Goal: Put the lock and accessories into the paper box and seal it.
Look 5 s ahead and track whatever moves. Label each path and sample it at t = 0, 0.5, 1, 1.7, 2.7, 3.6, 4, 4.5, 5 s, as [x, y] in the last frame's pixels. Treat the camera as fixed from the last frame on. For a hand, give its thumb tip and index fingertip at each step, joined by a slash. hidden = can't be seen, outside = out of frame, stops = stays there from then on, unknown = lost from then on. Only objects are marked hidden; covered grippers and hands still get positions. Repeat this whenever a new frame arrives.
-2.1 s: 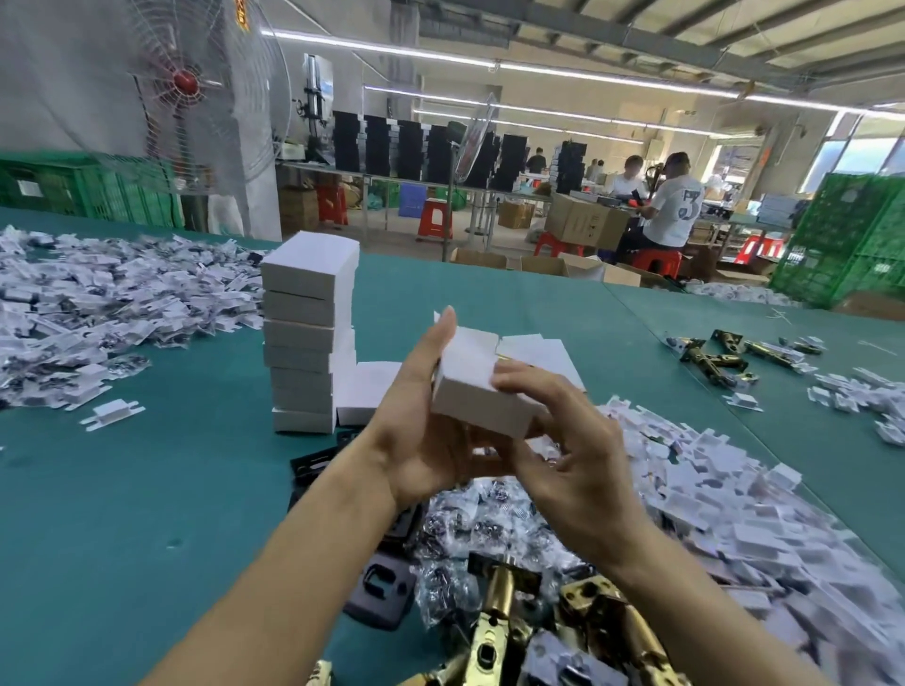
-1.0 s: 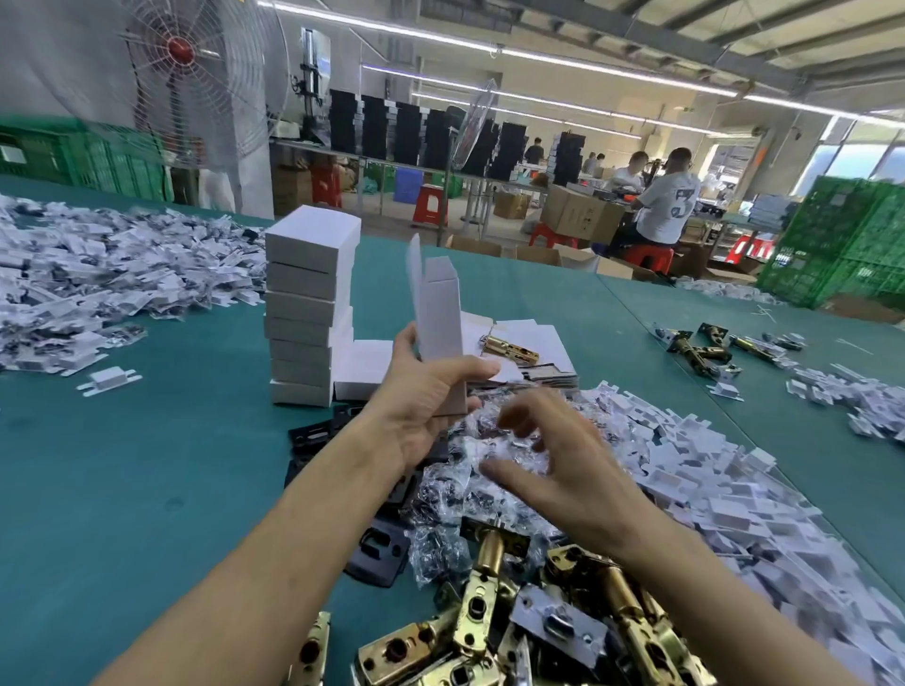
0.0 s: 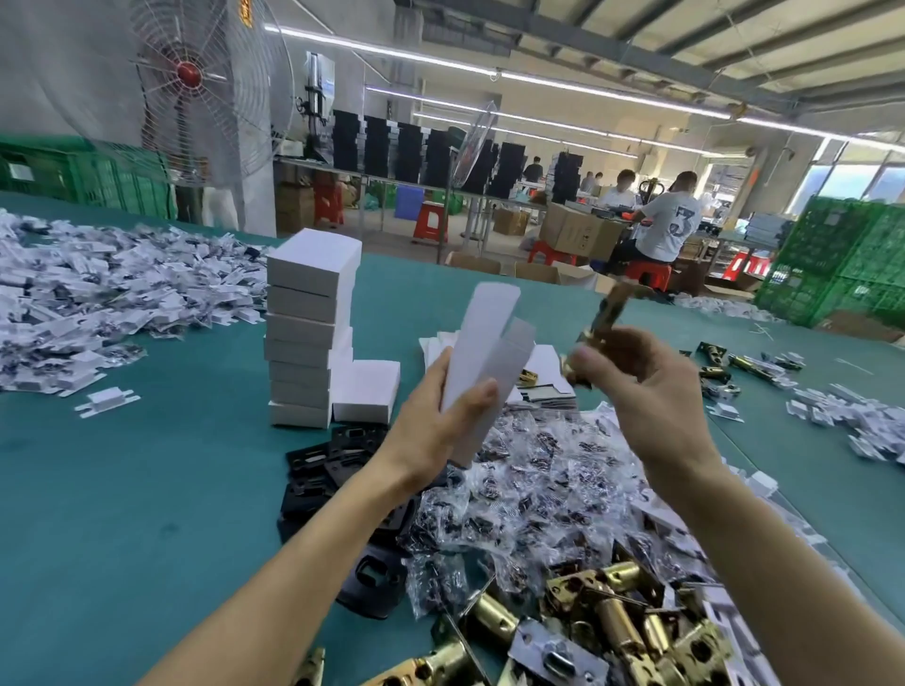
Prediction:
white paper box: [484, 373] [500, 399] [498, 383] [485, 371] [488, 370] [436, 357] [458, 371] [479, 381] [481, 382]
brass door latch: [600, 328] [572, 312] [542, 318] hidden hidden [406, 372] [436, 379] hidden hidden
left hand: [502, 385]/[488, 349] [515, 468]/[529, 392] [527, 438]/[529, 394] [511, 416]/[507, 395] [532, 438]/[514, 403] [490, 410]/[468, 364] [482, 418]/[449, 387] [509, 434]/[472, 397] [505, 438]/[469, 405]
right hand: [573, 352]/[579, 341] [534, 322]/[620, 226] [510, 336]/[528, 276] [509, 341]/[504, 361] [520, 406]/[532, 327] [616, 427]/[607, 423] [596, 320]/[599, 269] [520, 338]/[518, 310] [508, 383]/[508, 375]

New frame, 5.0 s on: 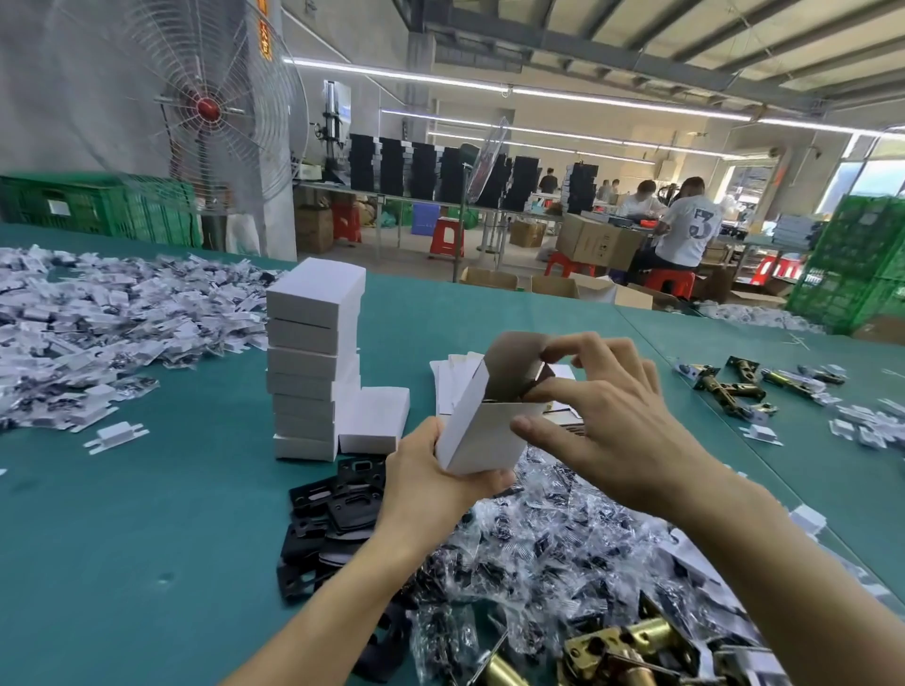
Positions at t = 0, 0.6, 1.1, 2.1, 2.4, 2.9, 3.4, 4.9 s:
white paper box: [488, 417] [488, 407] [443, 381] [423, 374] [435, 372] [443, 380] [451, 390] [442, 402]
black strike plate: hidden hidden hidden [517, 404] [539, 476] [521, 484] [542, 385] hidden
left hand: [515, 477]/[476, 440] [505, 463]/[455, 432] [475, 431]/[466, 401] [434, 409]/[429, 402] [456, 410]/[444, 408] [451, 415]/[450, 399] [451, 424]/[447, 411] [476, 439]/[466, 427]
right hand: [514, 422]/[516, 409] [520, 418]/[515, 371] [500, 391]/[500, 348] [531, 391]/[518, 389] [541, 456]/[532, 457] [548, 468]/[530, 478] [555, 386]/[541, 382] [539, 399]/[529, 382]

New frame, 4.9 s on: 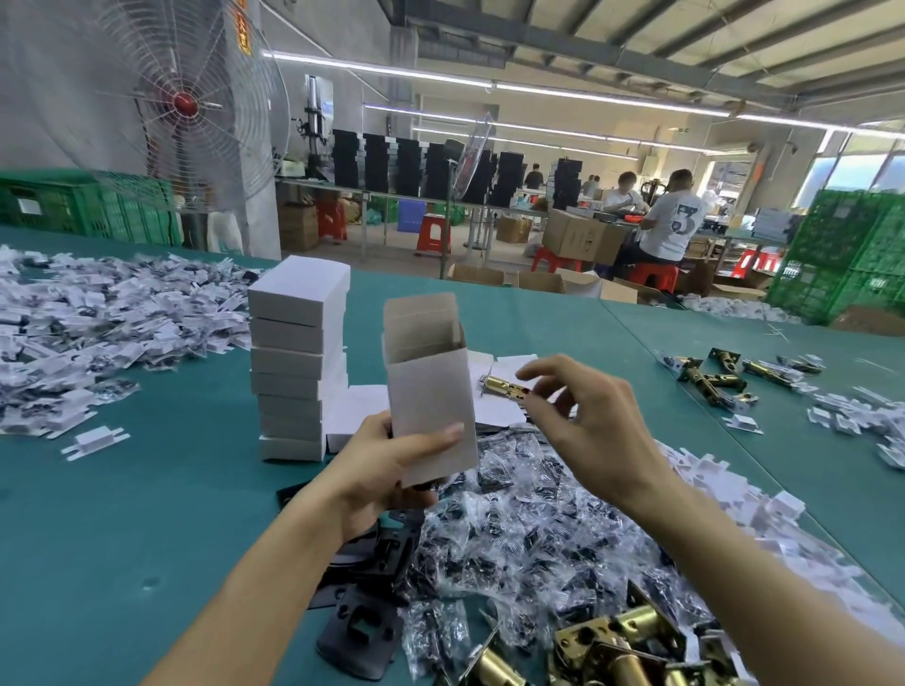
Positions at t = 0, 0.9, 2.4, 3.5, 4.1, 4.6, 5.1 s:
white paper box: [430, 399] [472, 399] [507, 440] [552, 498] [553, 503] [548, 511] [532, 479]
small clear bag of screws: hidden [529, 325] [490, 415] hidden hidden hidden hidden
left hand: [464, 434]/[454, 424] [487, 449]/[476, 440] [504, 491]/[504, 470] [522, 493]/[512, 465] [514, 465]/[467, 428] [500, 473]/[496, 451] [507, 458]/[486, 408]
right hand: [526, 393]/[516, 377] [562, 313]/[553, 295] [513, 431]/[471, 403] [535, 473]/[537, 406] [526, 460]/[531, 448] [532, 470]/[518, 455] [536, 458]/[531, 427]

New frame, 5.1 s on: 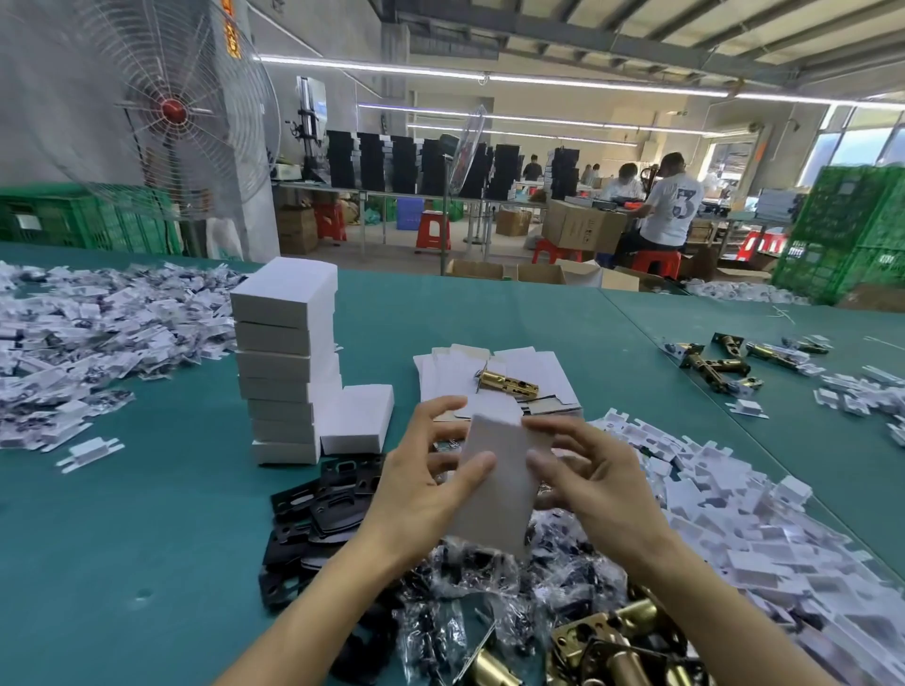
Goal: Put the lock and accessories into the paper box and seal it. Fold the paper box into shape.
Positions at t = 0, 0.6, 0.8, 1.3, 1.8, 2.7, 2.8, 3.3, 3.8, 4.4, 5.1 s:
white paper box: [498, 478] [441, 413] [417, 396] [358, 400] [355, 394] stops
brass door latch: [508, 385] [508, 385] [508, 385] [508, 385] [502, 376] [523, 359] [515, 369] [498, 381] stops
white paper box: hidden hidden hidden [462, 373] [462, 373] [463, 369] [457, 347] [480, 344] [476, 406] [412, 467] [393, 478]
left hand: [497, 454]/[475, 404] [426, 413]/[398, 408] [404, 409]/[379, 412] [368, 410]/[330, 428] [474, 401]/[473, 393] [455, 381]/[454, 386] [432, 377]/[440, 377] [415, 364]/[416, 388] [416, 419]/[367, 346] [454, 454]/[496, 397] [404, 392]/[485, 412]
right hand: [528, 452]/[521, 422] [474, 401]/[479, 375] [462, 392]/[483, 354] [515, 429]/[502, 427] [516, 394]/[511, 367] [539, 378]/[536, 397] [531, 385]/[527, 395] [522, 348]/[543, 314] [541, 396]/[538, 389] [421, 426]/[411, 373] [445, 439]/[450, 372]

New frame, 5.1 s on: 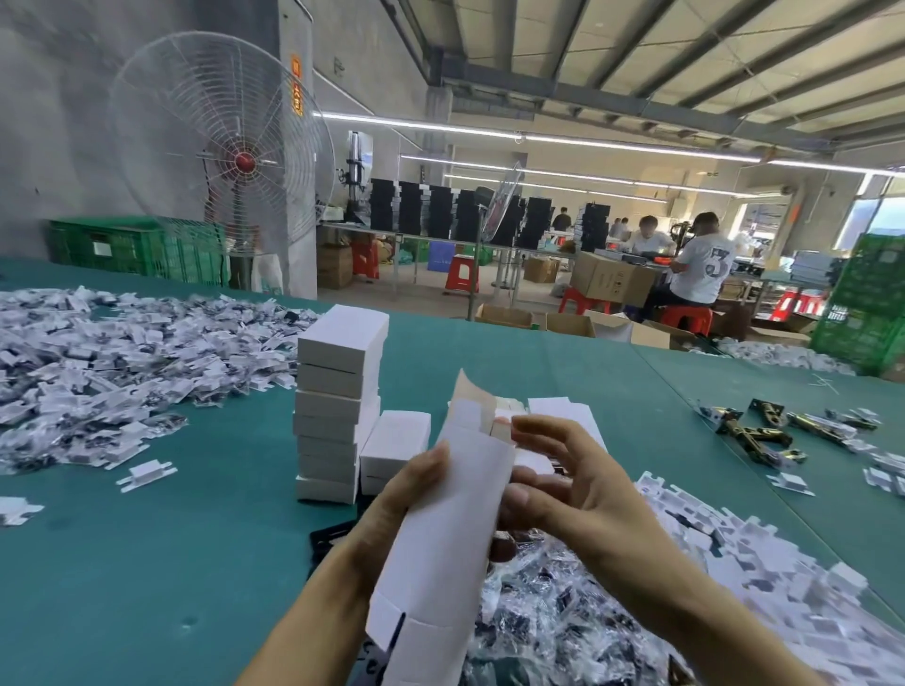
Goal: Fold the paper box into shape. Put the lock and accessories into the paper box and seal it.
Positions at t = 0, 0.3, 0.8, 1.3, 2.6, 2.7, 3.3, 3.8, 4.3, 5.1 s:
white paper box: [445, 530] [457, 525] [507, 525] [541, 535] [529, 501] [522, 501] [507, 498] [503, 496] [530, 482] [505, 480]
left hand: [466, 450]/[531, 471] [458, 428]/[543, 472] [483, 422]/[498, 397] [567, 493]/[537, 481] [544, 562]/[526, 458] [540, 559]/[516, 453] [540, 548]/[508, 430] [542, 536]/[505, 446] [580, 546]/[519, 438] [570, 521]/[512, 421]
right hand: [499, 497]/[503, 431] [509, 478]/[502, 424] [544, 459]/[531, 458] [566, 461]/[541, 487] [569, 446]/[542, 447] [555, 468]/[534, 452] [536, 482]/[516, 461] [542, 507]/[521, 485] [538, 500]/[539, 453] [617, 673]/[616, 650]

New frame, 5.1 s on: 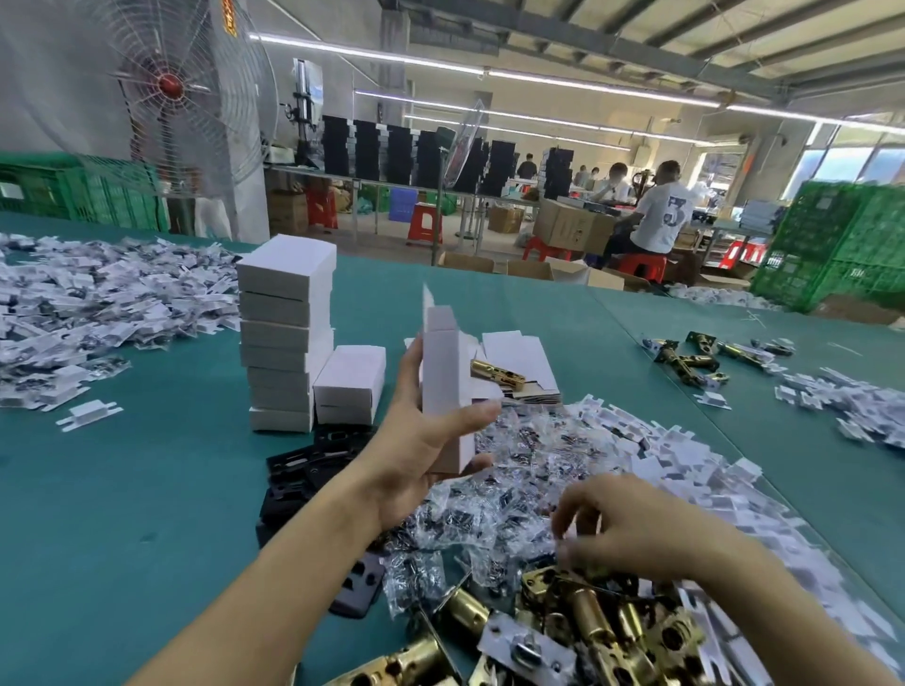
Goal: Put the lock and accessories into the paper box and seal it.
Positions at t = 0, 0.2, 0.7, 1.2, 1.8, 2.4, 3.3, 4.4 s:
white paper box: [447, 389] [441, 385] [448, 372] [463, 379] [462, 382] [480, 401] [457, 374] [460, 375]
brass door latch: [598, 634] [598, 634] [603, 645] [539, 488] [504, 485] [531, 334] hidden [447, 366]
left hand: [503, 416]/[455, 338] [498, 434]/[459, 368] [495, 400]/[447, 375] [501, 441]/[452, 383] [472, 448]/[486, 386] [494, 465]/[500, 429] [495, 417]/[479, 383] [492, 441]/[481, 418]
right hand: [546, 547]/[547, 531] [541, 560]/[540, 546] [541, 586]/[552, 584] [564, 453]/[559, 444] [515, 490]/[500, 464] [530, 326]/[569, 272] [630, 425]/[610, 423] [628, 489]/[645, 496]

